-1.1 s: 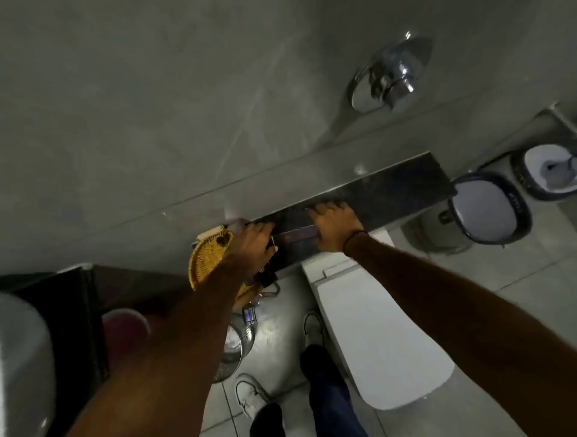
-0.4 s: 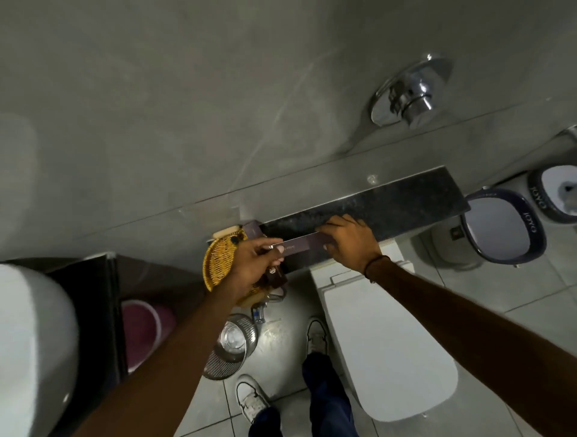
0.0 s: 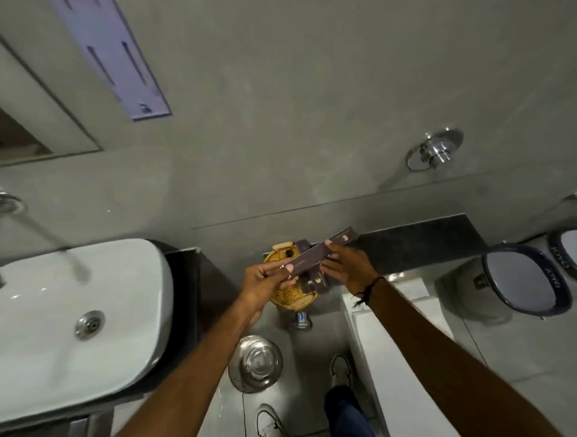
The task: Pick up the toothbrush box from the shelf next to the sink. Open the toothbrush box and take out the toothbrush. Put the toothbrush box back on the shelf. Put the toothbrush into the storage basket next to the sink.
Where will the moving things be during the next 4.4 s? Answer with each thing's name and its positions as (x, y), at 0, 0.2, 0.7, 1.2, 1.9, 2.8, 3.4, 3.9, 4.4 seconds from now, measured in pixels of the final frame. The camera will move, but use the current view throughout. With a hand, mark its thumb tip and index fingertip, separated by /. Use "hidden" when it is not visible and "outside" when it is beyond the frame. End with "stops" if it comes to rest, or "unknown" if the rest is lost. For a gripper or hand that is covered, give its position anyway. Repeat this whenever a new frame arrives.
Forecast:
long brown toothbrush box: (316, 254) (305, 232) (280, 182) (345, 171) (275, 309) (243, 343) stops
white toothbrush: hidden hidden hidden (222, 257) (215, 269) (235, 297) (260, 264) (260, 268) (264, 267)
small toothpaste tube: hidden hidden hidden (201, 282) (194, 289) (225, 302) (243, 262) (244, 265) (251, 266)
left hand: (291, 271)/(291, 262) (260, 274)/(263, 260) (221, 265)/(240, 261) (191, 264)/(200, 273) (194, 273)/(193, 281) (225, 284)/(223, 289) (246, 269)/(245, 269) (249, 265)/(243, 271) (254, 270)/(246, 270)
right hand: (326, 245)/(324, 251) (302, 231)/(303, 232) (216, 226)/(224, 215) (326, 185)/(330, 183) (222, 355)/(242, 349) (244, 296)/(246, 292) (262, 269)/(269, 265) (262, 269)/(267, 263) (267, 265)/(270, 266)

